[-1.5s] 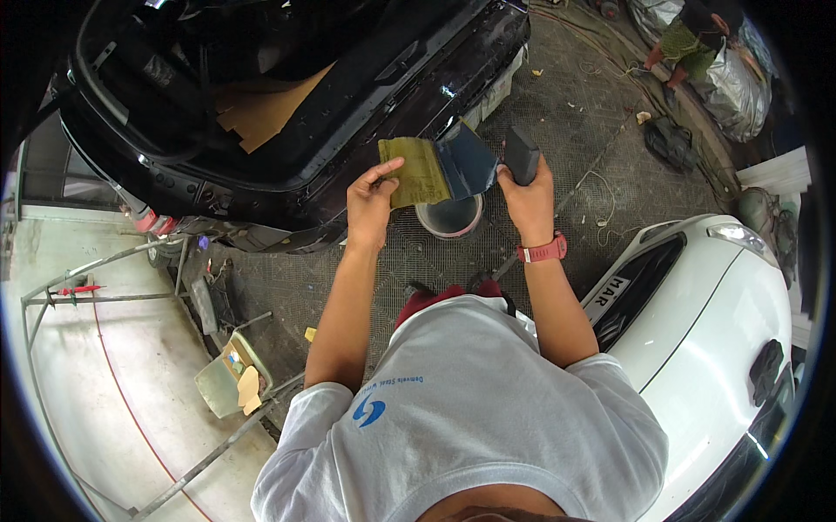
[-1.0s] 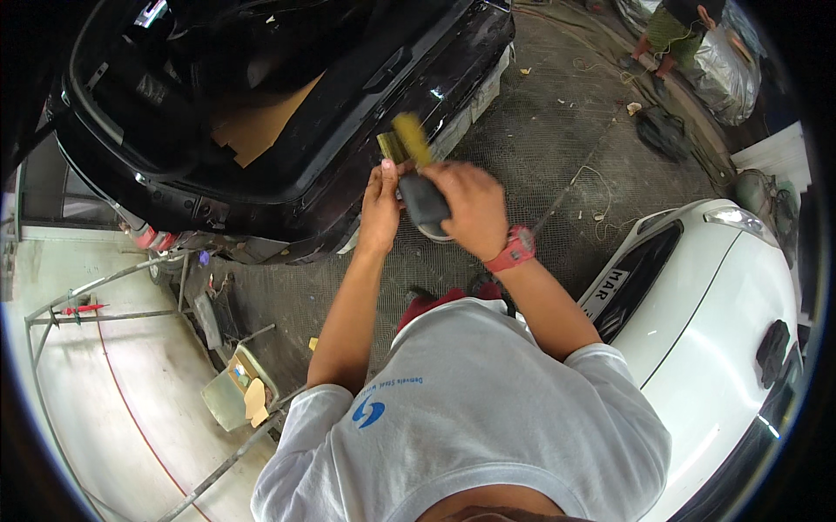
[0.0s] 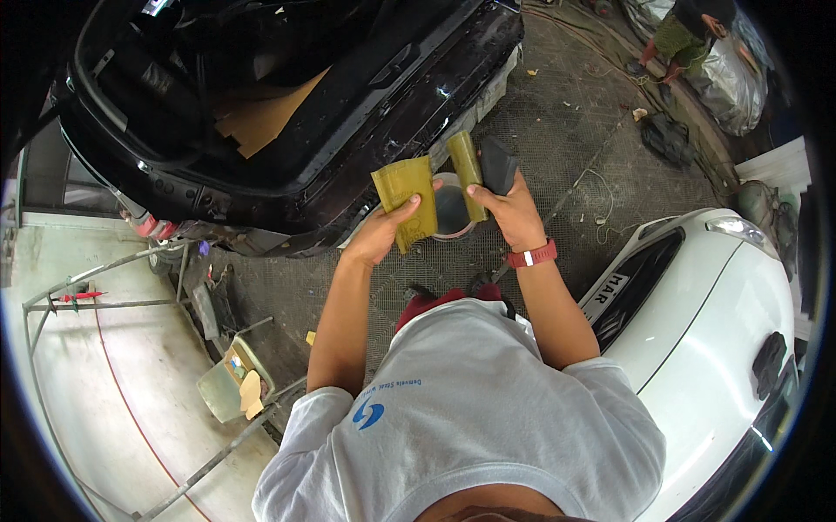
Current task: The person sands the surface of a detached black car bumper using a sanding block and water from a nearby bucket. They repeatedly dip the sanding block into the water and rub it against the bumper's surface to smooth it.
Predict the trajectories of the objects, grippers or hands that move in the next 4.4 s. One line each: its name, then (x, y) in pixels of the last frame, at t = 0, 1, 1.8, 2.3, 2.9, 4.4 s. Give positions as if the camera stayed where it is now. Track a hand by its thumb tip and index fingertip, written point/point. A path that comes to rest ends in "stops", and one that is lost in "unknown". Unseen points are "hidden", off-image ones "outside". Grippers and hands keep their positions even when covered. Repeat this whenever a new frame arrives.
black sanding block: (496, 166) (463, 187) (489, 177) (487, 173) (445, 183) (326, 182)
yellow-backed sandpaper sheets: (406, 198) (434, 185) (440, 192) (440, 198) (422, 190) (332, 170)
left hand: (418, 194)/(427, 180) (430, 200)/(439, 186) (421, 192)/(432, 181) (421, 201)/(429, 180) (428, 201)/(432, 179) (330, 190)/(325, 166)
right hand: (467, 186)/(479, 155) (452, 205)/(474, 163) (461, 195)/(469, 168) (459, 188)/(471, 162) (431, 200)/(459, 165) (332, 183)/(335, 171)

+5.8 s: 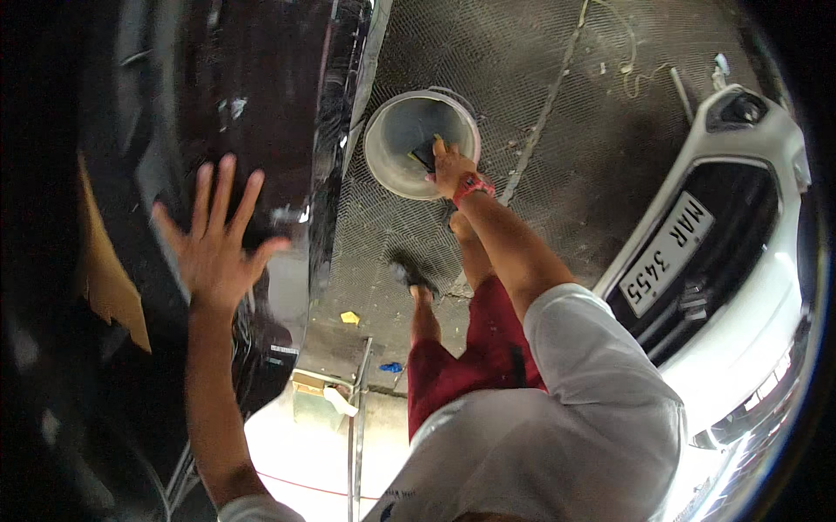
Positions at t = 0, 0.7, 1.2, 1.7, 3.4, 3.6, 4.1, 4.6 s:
black sanding block: (427, 154) (421, 132) (472, 65) (340, 41) (321, 62) (300, 189) (299, 191) (285, 178)
yellow-backed sandpaper sheets: (419, 159) (418, 144) (454, 36) (310, 69) (307, 32) (319, 67) (368, 194) hidden
left hand: (287, 245)/(258, 172) (278, 278)/(244, 205) (388, 200)/(318, 136) (355, 193)/(301, 139) (237, 206)/(238, 176) stops
right hand: (428, 173)/(438, 145) (435, 140)/(432, 128) (513, 80)/(491, 59) (361, 83)/(327, 12) (303, 92)/(301, 60) (296, 203)/(287, 182) (289, 202)/(280, 182) (281, 178)/(271, 159)

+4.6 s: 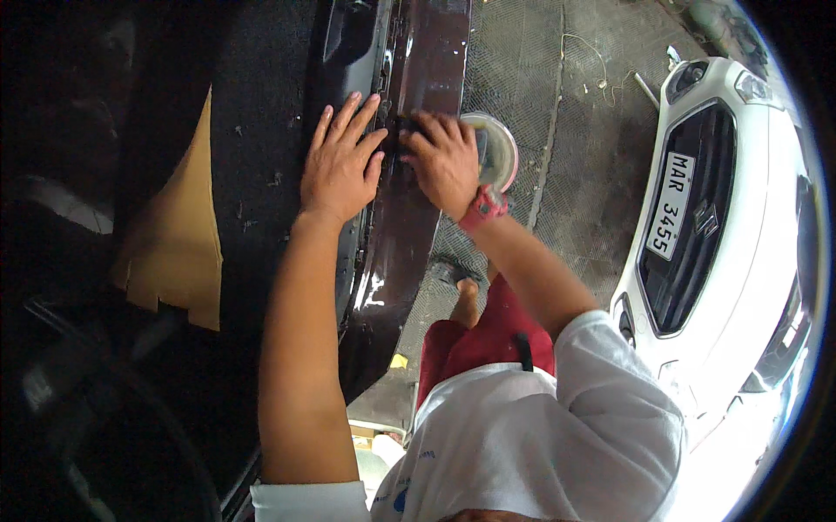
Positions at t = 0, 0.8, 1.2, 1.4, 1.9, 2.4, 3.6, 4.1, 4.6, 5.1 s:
black sanding block: (418, 134) (414, 202) (428, 155) (432, 199) (448, 136) (475, 74) (427, 155) (414, 149) (422, 109) (431, 77)
yellow-backed sandpaper sheets: hidden hidden hidden hidden hidden (530, 88) (483, 156) (469, 142) hidden hidden
left hand: (380, 148)/(385, 128) (381, 147)/(385, 129) (379, 144)/(385, 125) (376, 148)/(383, 128) (378, 146)/(384, 126) (381, 146)/(387, 125) (375, 155)/(383, 131) (372, 156)/(381, 131) (374, 161)/(381, 137) (373, 168)/(379, 146)
right hand: (412, 138)/(412, 118) (406, 216)/(403, 196) (417, 180)/(419, 159) (425, 211)/(422, 194) (439, 151)/(441, 129) (452, 97)/(459, 77) (417, 166)/(417, 146) (412, 161)/(407, 143) (420, 122)/(417, 100) (428, 83)/(426, 64)

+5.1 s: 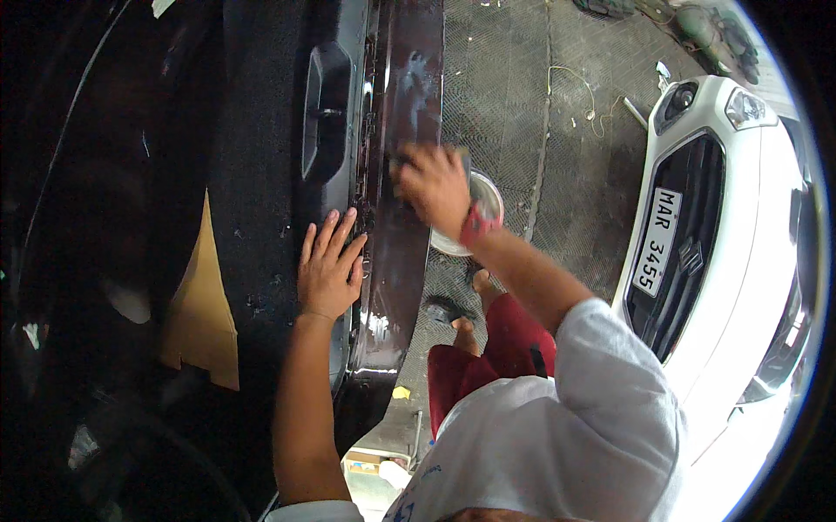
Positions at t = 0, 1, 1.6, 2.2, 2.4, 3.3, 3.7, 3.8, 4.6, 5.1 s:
black sanding block: (408, 164) (410, 89) (420, 28) (412, 80) (422, 125) (433, 181) (421, 239) (418, 251) (403, 227) (396, 221)
yellow-backed sandpaper sheets: hidden hidden (479, 29) hidden hidden hidden (467, 232) (465, 238) hidden hidden
left hand: (359, 258)/(363, 237) (359, 263)/(362, 243) (362, 264)/(366, 243) (360, 261)/(364, 240) (359, 264)/(363, 243) (357, 262)/(362, 242) (357, 257)/(362, 237) (358, 257)/(362, 238) (361, 243)/(367, 226) (362, 242)/(368, 224)
right hand: (405, 170)/(403, 152) (406, 97)/(406, 79) (406, 52)/(407, 35) (406, 100)/(407, 79) (416, 141)/(410, 117) (428, 190)/(423, 170) (415, 251)/(412, 235) (416, 268)/(413, 254) (394, 247)/(394, 230) (390, 241)/(389, 223)

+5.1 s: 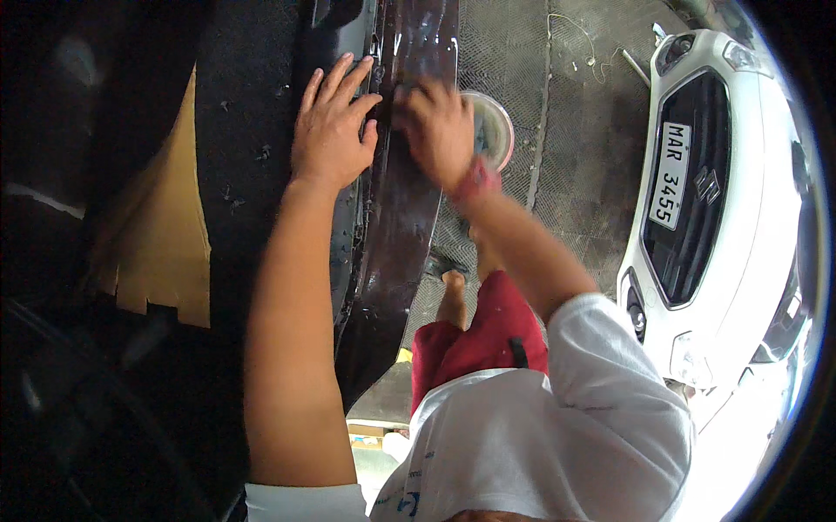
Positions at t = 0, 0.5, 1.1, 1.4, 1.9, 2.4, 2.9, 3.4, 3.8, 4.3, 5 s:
black sanding block: (409, 102) (418, 101) (410, 226) (421, 135) (434, 227) (414, 285) (389, 253) (388, 280) (398, 272) (398, 245) (400, 228)
yellow-backed sandpaper sheets: hidden hidden (402, 248) (409, 247) (421, 246) (403, 304) (446, 251) (437, 268) (451, 270) (451, 237) (455, 220)
right hand: (401, 127)/(401, 104) (413, 121)/(410, 95) (406, 232)/(395, 212) (410, 170)/(410, 149) (425, 250)/(417, 228) (411, 293)/(399, 275) (391, 280)/(374, 262) (387, 285)/(372, 268) (398, 282)/(383, 267) (402, 253)/(384, 236) (403, 237)/(384, 217)

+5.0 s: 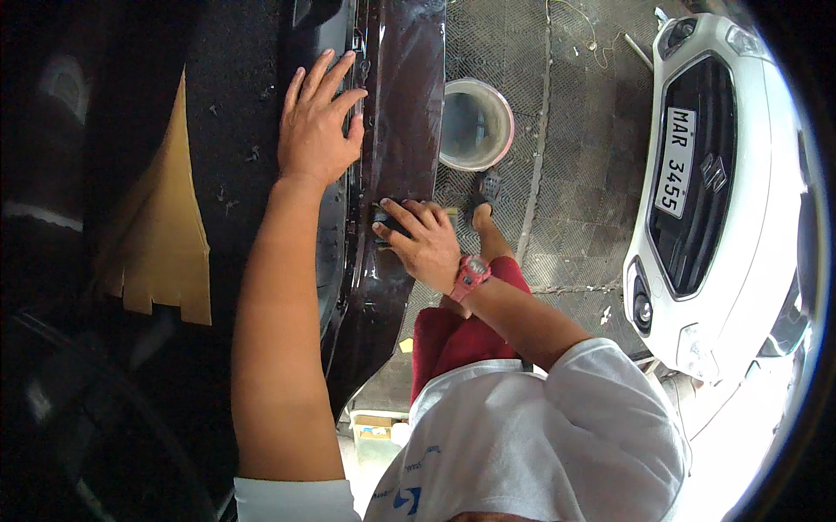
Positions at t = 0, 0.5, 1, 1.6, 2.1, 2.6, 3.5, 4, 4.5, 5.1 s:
black sanding block: (393, 222) (402, 177) (402, 137) (398, 80) (402, 45) (409, 41) (438, 86) (419, 111) (394, 79) (401, 107)
yellow-backed sandpaper sheets: (449, 211) (458, 163) (461, 125) (457, 71) hidden hidden hidden (476, 90) (382, 90) (417, 97)
left hand: (355, 113)/(363, 91) (352, 116)/(360, 95) (352, 120)/(359, 100) (353, 126)/(359, 103) (355, 131)/(361, 111) (354, 135)/(361, 113) (351, 133)/(358, 112) (354, 130)/(359, 109) (359, 119)/(360, 91) (428, 117)/(390, 95)
right hand: (397, 231)/(377, 211) (404, 186)/(387, 169) (401, 148)/(385, 126) (390, 103)/(384, 76) (397, 67)/(390, 43) (405, 53)/(398, 31) (430, 108)/(424, 81) (415, 138)/(402, 115) (386, 101)/(391, 67) (509, 78)/(496, 78)

